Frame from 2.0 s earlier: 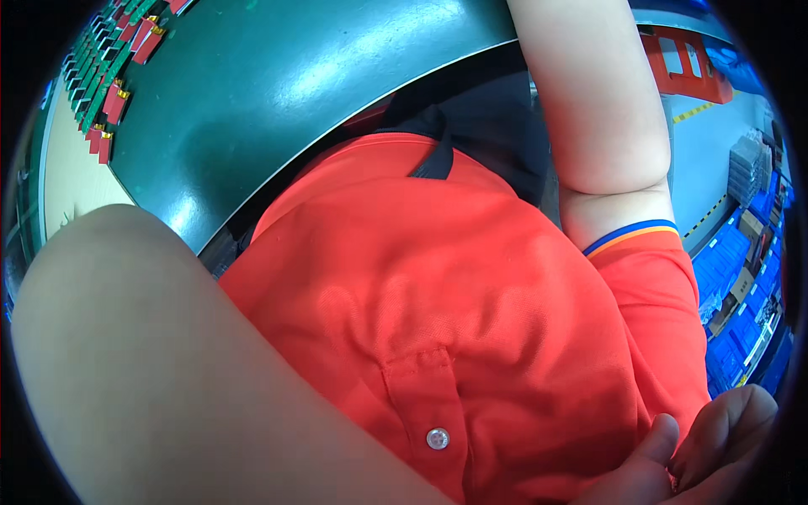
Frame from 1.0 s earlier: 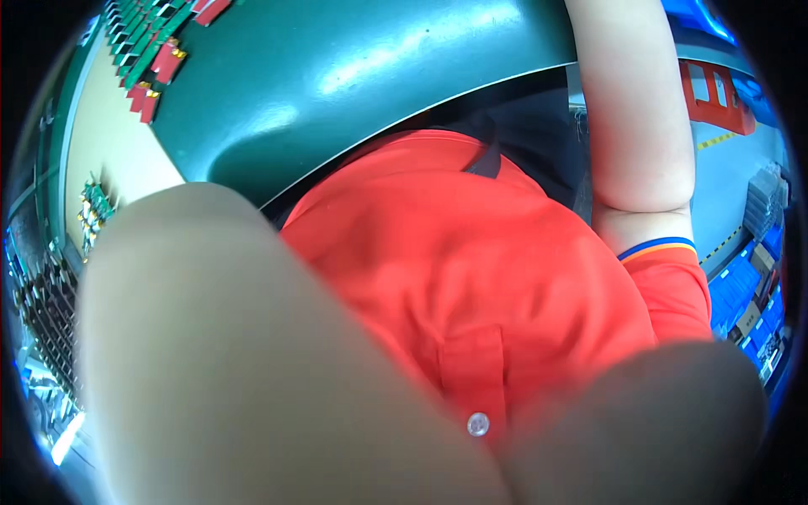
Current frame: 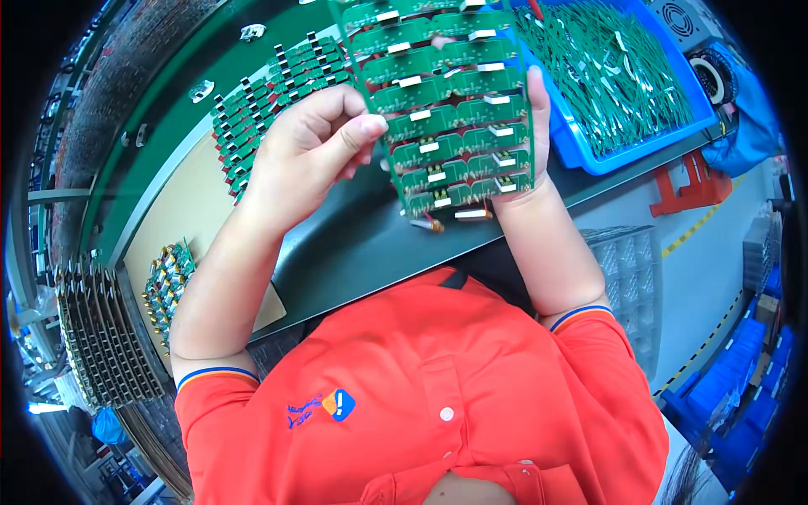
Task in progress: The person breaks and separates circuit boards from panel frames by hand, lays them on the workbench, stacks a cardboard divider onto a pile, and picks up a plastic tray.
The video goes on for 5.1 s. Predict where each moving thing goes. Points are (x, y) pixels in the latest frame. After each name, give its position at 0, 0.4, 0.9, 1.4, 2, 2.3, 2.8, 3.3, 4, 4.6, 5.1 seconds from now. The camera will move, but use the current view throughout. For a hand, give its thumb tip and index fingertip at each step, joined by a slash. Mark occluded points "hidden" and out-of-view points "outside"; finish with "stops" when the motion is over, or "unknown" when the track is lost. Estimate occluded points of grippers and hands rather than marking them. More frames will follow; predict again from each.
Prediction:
green circuit board panel: (444, 107) (451, 132) (424, 191) (409, 189) (444, 162) (495, 126) (461, 126) (467, 148) stops
taped green circuit board panel: (177, 278) (177, 278) (177, 278) (177, 278) (177, 278) (177, 278) (177, 278) (177, 278) (177, 278) (177, 278) (183, 310)
thin green frame strip: (372, 114) (380, 152) (346, 239) (332, 235) (376, 239) (302, 195) (277, 216) (512, 91) hidden hidden hidden
left hand: (377, 122)/(374, 135) (380, 163)/(369, 180) (270, 165)/(300, 200) (308, 230)/(320, 247) (392, 255)/(389, 282) (312, 207)/(324, 229) (298, 236)/(299, 258) (517, 127)/(488, 165) (244, 134)/(261, 149) (162, 346)/(172, 341) (265, 332)/(216, 300)
right hand: (540, 65)/(434, 45) (543, 99)/(470, 74) (517, 136)/(435, 123) (460, 132)/(383, 130) (493, 102)/(408, 102) (551, 83)/(487, 69) (481, 68)/(469, 70) (513, 255)/(506, 241) (596, 184)/(596, 179) (644, 67)/(643, 62) (483, 213)/(443, 162)

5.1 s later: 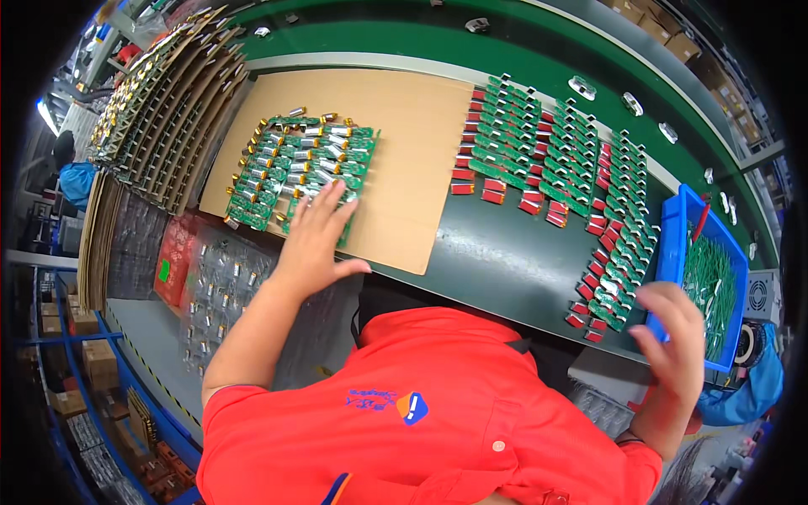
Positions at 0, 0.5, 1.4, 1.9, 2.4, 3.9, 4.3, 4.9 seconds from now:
taped green circuit board panel: (331, 174) (326, 176) (320, 187) (287, 168) (664, 221) (713, 322) stops
left hand: (367, 263)/(357, 198) (356, 269)/(363, 216) (356, 270)/(362, 232) (290, 144)/(289, 129) unknown
right hand: (639, 332)/(649, 295) (398, 153)/(391, 128) (379, 181)/(365, 149) (406, 128)/(408, 87) (749, 258)/(639, 147) (734, 350)/(743, 315) (733, 345)/(732, 310) (736, 344)/(728, 293)

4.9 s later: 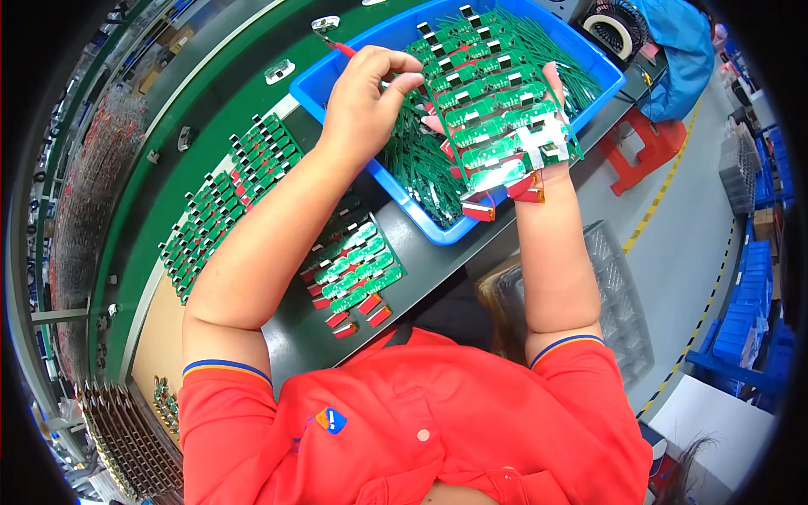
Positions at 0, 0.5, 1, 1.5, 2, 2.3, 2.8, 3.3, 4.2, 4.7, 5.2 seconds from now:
left hand: (421, 84)/(416, 76) (414, 78)/(411, 69) (390, 60)/(388, 52) (413, 31)/(411, 26) (431, 37)/(427, 36) (445, 48)/(437, 46) (454, 60)/(448, 59) (464, 74)/(456, 69) (485, 105)/(480, 97) (490, 118)/(484, 112) (492, 130)/(490, 120)
right hand: (557, 61)/(458, 53) (548, 58)/(449, 56) (545, 58)/(446, 58) (539, 58)/(445, 64) (536, 58)/(449, 57) (536, 62)/(458, 57) (535, 61)/(457, 57) (537, 62)/(472, 55) (543, 67)/(483, 56) (546, 68)/(484, 55) (550, 66)/(493, 54)

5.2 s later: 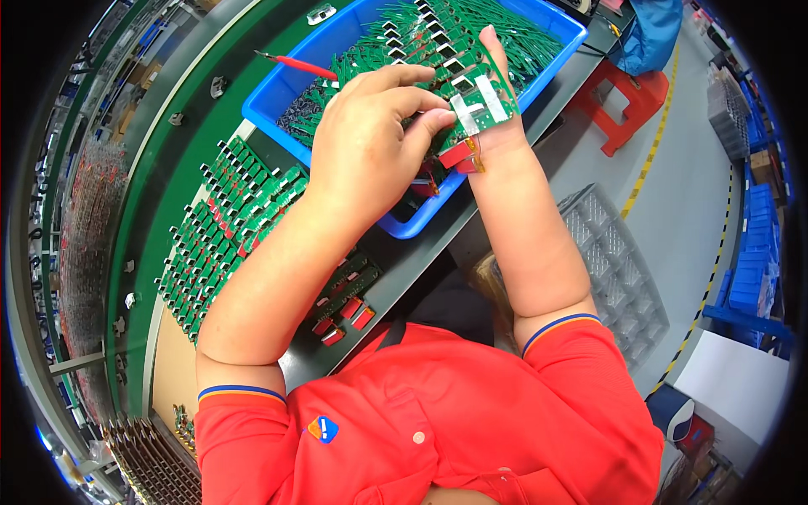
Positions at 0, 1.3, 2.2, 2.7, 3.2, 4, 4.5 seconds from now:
taped green circuit board panel: (454, 78) (447, 77) (444, 63) (441, 68) (432, 75) (430, 74) (425, 74)
left hand: (435, 111)/(432, 100) (415, 94)/(418, 88) (453, 81)/(446, 73) (442, 62)/(432, 58) (416, 27)/(413, 29) (419, 14)/(410, 12) outside
right hand: (493, 30)/(428, 32) (496, 28)/(429, 26) (468, 34)/(430, 36) (468, 33)/(421, 25) (464, 36)/(422, 32) (455, 34)/(419, 27) (451, 35)/(415, 30)

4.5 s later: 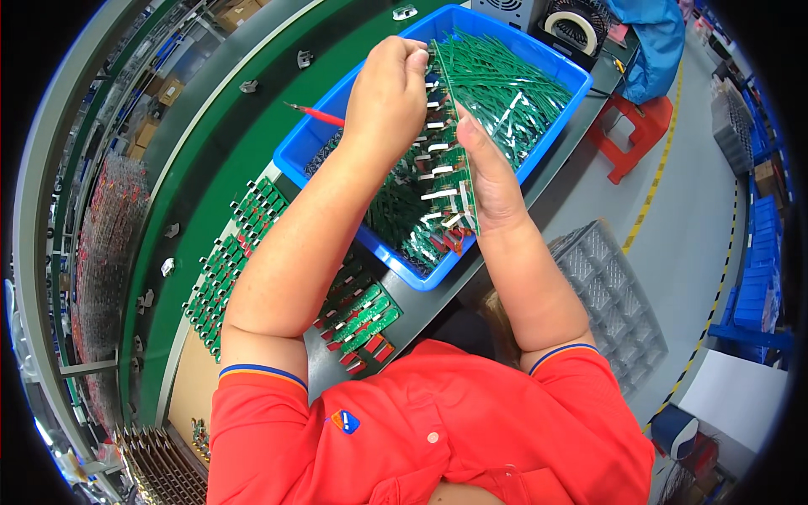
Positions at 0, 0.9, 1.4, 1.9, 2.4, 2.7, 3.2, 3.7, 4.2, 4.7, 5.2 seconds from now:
taped green circuit board panel: (444, 145) (431, 124) (353, 203) (257, 350) (243, 375) (259, 379) (279, 333) (276, 304) (297, 276) (286, 334) (297, 346)
thin green frame strip: hidden hidden (304, 240) (242, 374) (227, 397) (237, 398) (247, 356) (244, 329) (177, 352) (191, 376) (213, 362)
small green circuit board with battery: hidden hidden (396, 301) (326, 414) (304, 434) (320, 441) (320, 398) (312, 360) (232, 374) (253, 402) (280, 396)
left hand: (432, 57)/(423, 58) (356, 88)/(319, 59) (218, 195)/(248, 196) (162, 371)/(186, 376) (178, 400)/(200, 402) (196, 417)/(225, 421) (240, 384)/(262, 394) (244, 372)/(271, 384) (188, 374)/(215, 381) (218, 403)/(236, 409) (256, 397)/(264, 405)
right hand: (468, 113)/(435, 96) (438, 105)/(424, 79) (426, 141)/(304, 150) (268, 281)/(238, 292) (240, 321)/(214, 343) (259, 314)/(226, 342) (295, 272)/(250, 299) (297, 247)/(257, 265) (310, 241)/(278, 252) (281, 313)/(273, 307) (284, 397)/(262, 376)

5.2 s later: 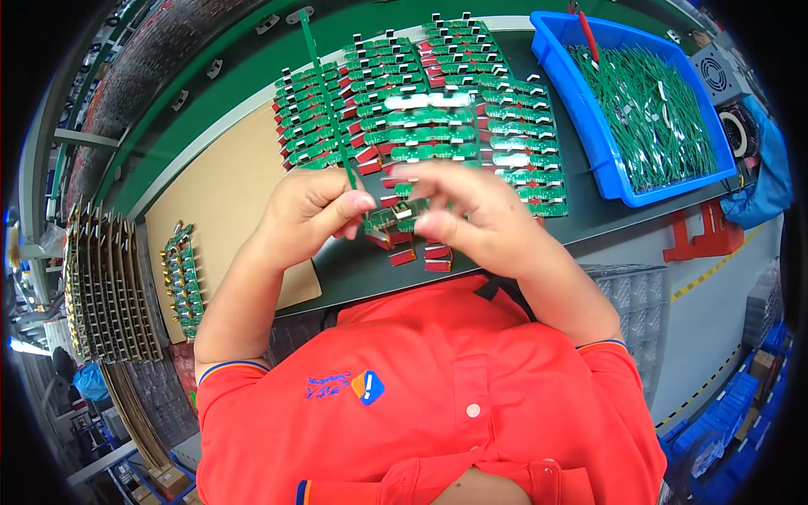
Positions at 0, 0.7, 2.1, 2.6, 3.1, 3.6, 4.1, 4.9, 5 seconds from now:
green circuit board panel: (183, 278) (183, 278) (183, 278) (174, 289) (112, 278) (310, 38) (677, 111) (680, 129) (675, 134)
thin green frame strip: (333, 120) (328, 136) hidden hidden hidden hidden hidden hidden hidden
small green circuit board with battery: (396, 217) (451, 136) hidden hidden hidden hidden hidden hidden hidden
left hand: (364, 198)/(356, 220) (350, 163)/(359, 199) (185, 311)/(183, 310) (211, 324)/(194, 313) (82, 278)/(85, 272) unknown
right hand: (421, 217)/(402, 175) (494, 140)/(500, 90) (550, 147)/(533, 133) (418, 164)/(407, 148) (500, 161)/(487, 145) (662, 66)/(529, 28) (737, 139)/(704, 87) (724, 156)/(713, 124) (719, 155)/(705, 124)

